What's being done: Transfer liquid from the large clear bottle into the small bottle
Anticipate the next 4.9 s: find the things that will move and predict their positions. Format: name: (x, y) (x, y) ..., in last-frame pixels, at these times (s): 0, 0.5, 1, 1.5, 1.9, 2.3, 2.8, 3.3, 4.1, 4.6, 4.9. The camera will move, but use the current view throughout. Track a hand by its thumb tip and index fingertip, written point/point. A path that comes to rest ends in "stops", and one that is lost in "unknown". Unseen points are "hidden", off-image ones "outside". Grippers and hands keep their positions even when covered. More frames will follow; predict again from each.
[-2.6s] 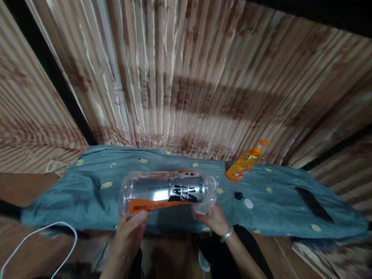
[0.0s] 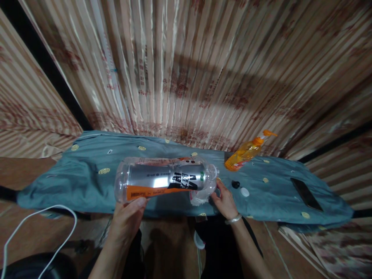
left hand: (146, 194)/(143, 174) (145, 194)/(140, 182) (143, 194)/(140, 180) (145, 193)/(140, 177) (143, 194)/(138, 176) (143, 194)/(139, 181) (142, 195)/(138, 184) (142, 192)/(137, 177) stops
right hand: (210, 191)/(208, 178) (203, 200)/(204, 176) (192, 199)/(194, 191) (191, 200)/(193, 192) stops

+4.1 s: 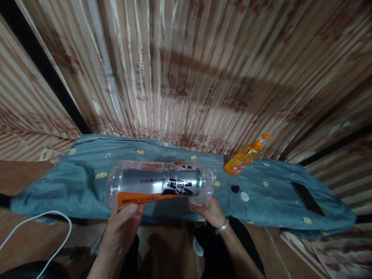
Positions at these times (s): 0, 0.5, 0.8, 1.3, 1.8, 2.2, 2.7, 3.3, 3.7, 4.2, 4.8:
left hand: (135, 199)/(130, 181) (137, 199)/(135, 183) (137, 198)/(133, 181) (136, 198)/(135, 180) (135, 200)/(134, 182) (139, 201)/(135, 176) (139, 198)/(133, 175) (137, 199)/(136, 176) (139, 201)/(138, 179) stops

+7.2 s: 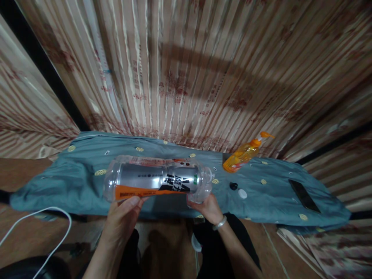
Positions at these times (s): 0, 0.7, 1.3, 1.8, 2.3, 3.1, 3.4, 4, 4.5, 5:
left hand: (137, 192)/(139, 178) (138, 191)/(138, 173) (137, 191)/(137, 173) (139, 191)/(139, 173) (142, 194)/(138, 175) (137, 189)/(135, 174) (137, 190)/(137, 172) (149, 193)/(142, 173) stops

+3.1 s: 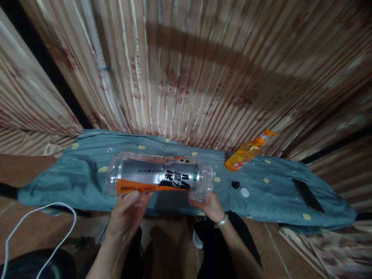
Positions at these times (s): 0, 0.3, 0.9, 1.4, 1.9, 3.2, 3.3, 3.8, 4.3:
left hand: (139, 186)/(137, 171) (139, 187)/(139, 169) (150, 190)/(144, 170) (149, 191)/(145, 174) (148, 190)/(146, 172) (146, 189)/(144, 174) (146, 190)/(144, 173) (144, 187)/(142, 174) (144, 187)/(141, 175)

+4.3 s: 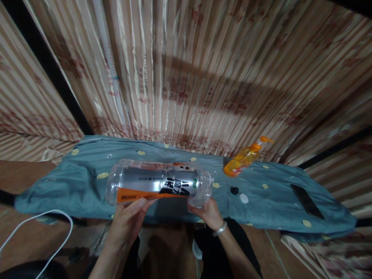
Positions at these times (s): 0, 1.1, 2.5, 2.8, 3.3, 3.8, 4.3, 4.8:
left hand: (144, 194)/(142, 182) (147, 195)/(143, 176) (146, 194)/(146, 179) (150, 195)/(146, 175) (151, 195)/(145, 176) (150, 196)/(146, 177) (148, 194)/(144, 176) (149, 191)/(143, 172)

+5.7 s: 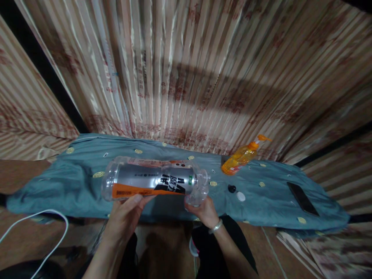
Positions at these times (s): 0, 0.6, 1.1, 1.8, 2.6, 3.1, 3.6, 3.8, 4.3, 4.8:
left hand: (144, 192)/(135, 170) (142, 190)/(139, 173) (142, 191)/(142, 174) (145, 191)/(144, 173) (145, 193)/(143, 177) (140, 192)/(141, 179) (143, 191)/(145, 175) (143, 191)/(144, 176) stops

